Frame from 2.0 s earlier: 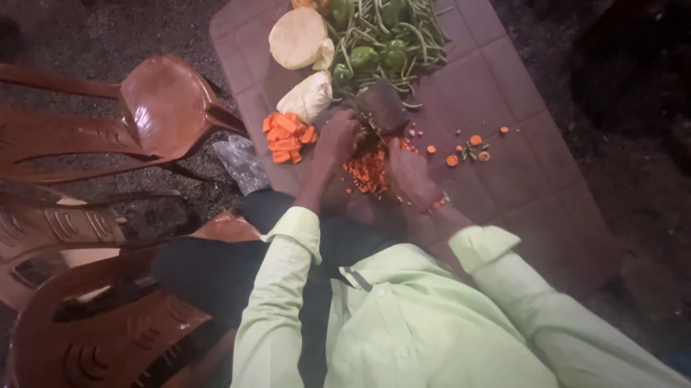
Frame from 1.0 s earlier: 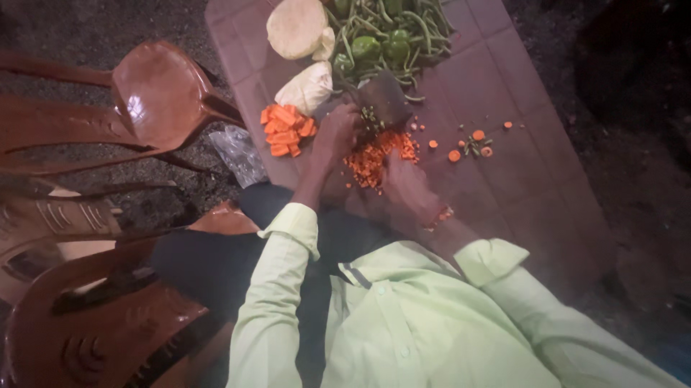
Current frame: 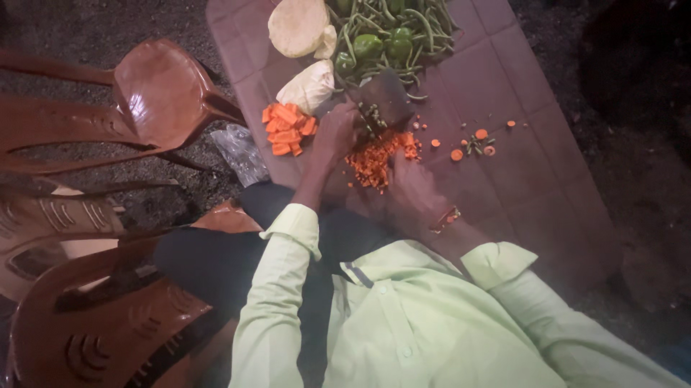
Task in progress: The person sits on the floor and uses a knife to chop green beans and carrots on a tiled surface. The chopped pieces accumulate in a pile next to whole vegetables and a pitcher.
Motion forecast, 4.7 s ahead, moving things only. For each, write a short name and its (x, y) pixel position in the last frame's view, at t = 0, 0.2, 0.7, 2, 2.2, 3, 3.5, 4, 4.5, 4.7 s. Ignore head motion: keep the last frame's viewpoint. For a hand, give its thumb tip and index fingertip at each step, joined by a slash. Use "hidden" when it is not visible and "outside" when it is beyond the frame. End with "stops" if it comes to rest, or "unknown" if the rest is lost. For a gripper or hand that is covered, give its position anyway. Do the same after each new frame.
long kitchen knife: (378, 131) (369, 123) (369, 124) (385, 128) (385, 131) (378, 132) (373, 128) (370, 122) (374, 118) (376, 133)
left hand: (361, 129)/(357, 121) (362, 128)/(356, 123) (358, 132)/(354, 127) (363, 130)/(362, 117) (361, 124)/(363, 108) (356, 121)/(355, 117) (353, 127)/(353, 124) stops
right hand: (394, 165)/(406, 144) (382, 162)/(394, 143) (398, 159)/(406, 134) (393, 173)/(406, 155) (393, 174)/(405, 160) (390, 167)/(401, 157) (397, 173)/(397, 153) (394, 158)/(398, 138) (395, 153)/(401, 139) (393, 169)/(400, 149)

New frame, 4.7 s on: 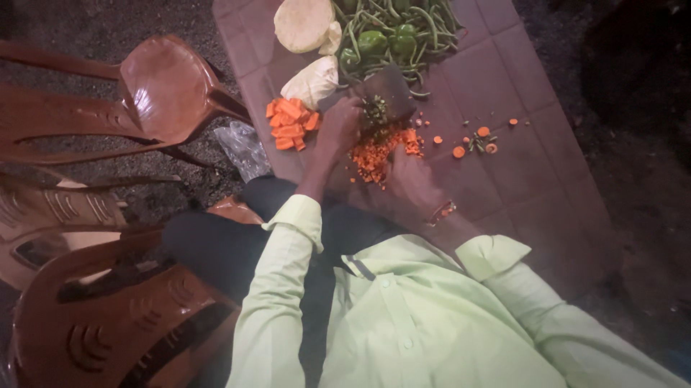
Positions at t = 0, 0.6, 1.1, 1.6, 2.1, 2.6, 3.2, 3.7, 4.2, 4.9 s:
long kitchen knife: (379, 126) (370, 112) (373, 116) (362, 111) (376, 126) (367, 111) (356, 105) (371, 125) (376, 127) (377, 126)
left hand: (354, 123)/(357, 119) (360, 121)/(357, 122) (355, 119)/(356, 117) (359, 121)/(356, 120) (354, 121)/(356, 116) (358, 123)/(354, 119) (360, 122)/(354, 118) (360, 125)/(360, 106) (364, 128)/(362, 105) (365, 128)/(357, 108)
right hand: (395, 162)/(402, 143) (390, 151)/(395, 127) (399, 150)/(402, 128) (388, 150)/(390, 128) (396, 167)/(402, 148) (394, 144)/(396, 130) (379, 143)/(380, 119) (388, 163)/(402, 142) stops

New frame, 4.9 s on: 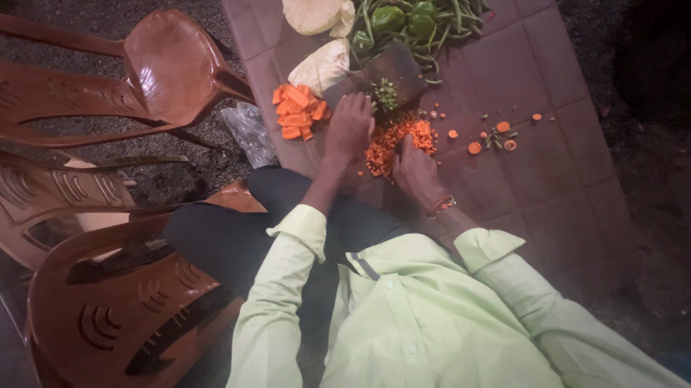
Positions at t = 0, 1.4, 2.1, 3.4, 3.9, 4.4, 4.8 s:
long kitchen knife: (385, 119) (388, 119) (383, 109) (372, 96) (363, 93) (373, 109) (369, 97)
left hand: (373, 121)/(366, 100) (366, 108)/(362, 101) (362, 107)/(360, 105) stops
right hand: (395, 155)/(411, 136) (397, 152)/(408, 148) (398, 144)/(410, 122) (394, 134)/(402, 120) (381, 133)/(391, 111) (387, 151)/(399, 127) (391, 134)/(400, 122)

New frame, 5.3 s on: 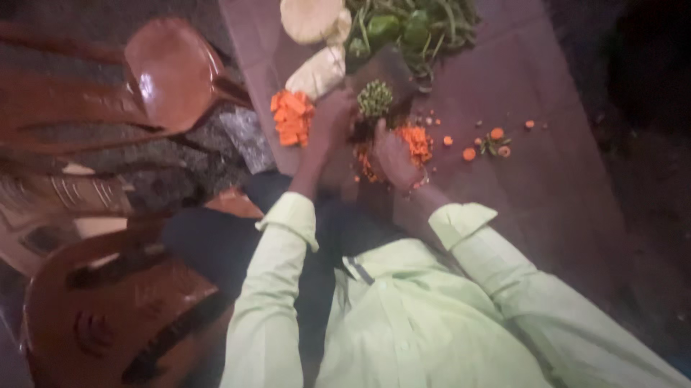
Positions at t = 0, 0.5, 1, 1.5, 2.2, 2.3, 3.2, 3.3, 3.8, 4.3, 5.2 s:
long kitchen knife: (358, 103) (396, 121) (403, 130) (383, 115) (381, 108) (377, 101) (382, 119) (381, 116) (382, 119) (371, 105) (375, 119)
left hand: (359, 119)/(353, 117) (363, 120)/(360, 114) (370, 113)/(370, 94) (360, 111)/(360, 105) (362, 114)/(365, 104) (361, 116)/(364, 106) (360, 117)/(359, 109) (360, 116)/(359, 108) (359, 117)/(357, 111) (358, 117)/(354, 113) (361, 118)/(356, 117)
right hand: (382, 142)/(384, 118) (399, 164)/(413, 149) (410, 186)/(424, 175) (393, 163)/(405, 157) (392, 145)/(400, 121) (391, 137)/(398, 115) (395, 147)/(406, 138) (391, 149)/(403, 138) (393, 153)/(404, 142) (396, 144)/(401, 133) (389, 157)/(400, 152)

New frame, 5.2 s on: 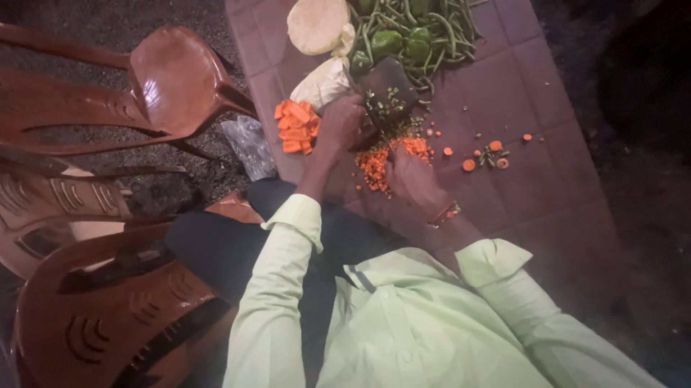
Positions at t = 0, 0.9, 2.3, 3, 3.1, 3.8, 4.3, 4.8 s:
long kitchen knife: (376, 124) (372, 120) (360, 106) (372, 109) (376, 114) (382, 115) (368, 102) (373, 109)
left hand: (362, 123)/(357, 121) (363, 124)/(357, 121) (357, 123)/(355, 122) (363, 117)/(362, 119) (364, 115)/(365, 115) (362, 107)/(366, 110) (362, 110)/(364, 113) (361, 122)/(364, 114)
right hand: (389, 162)/(400, 157) (381, 160)/(394, 139) (372, 149)/(387, 129) (385, 148)/(399, 131) (389, 152)/(402, 139) (390, 151)/(401, 147) (378, 141)/(393, 120) (398, 143)/(399, 130)

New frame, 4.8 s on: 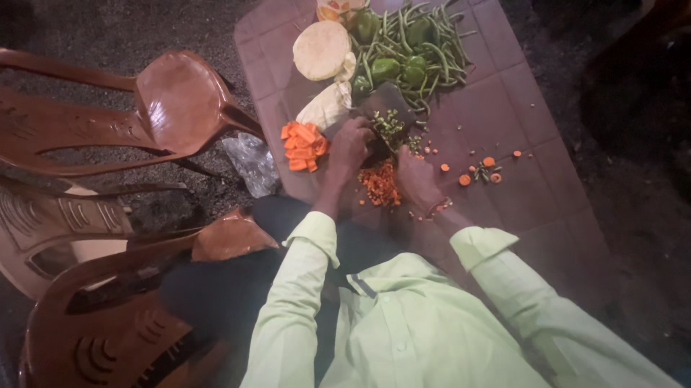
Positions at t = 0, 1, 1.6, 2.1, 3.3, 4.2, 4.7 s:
right hand: (404, 164)/(405, 151) (394, 170)/(405, 165) (390, 164)/(395, 142) (397, 173)/(404, 161) (393, 168)/(404, 165) (397, 169)/(402, 153) (386, 175)/(394, 154)

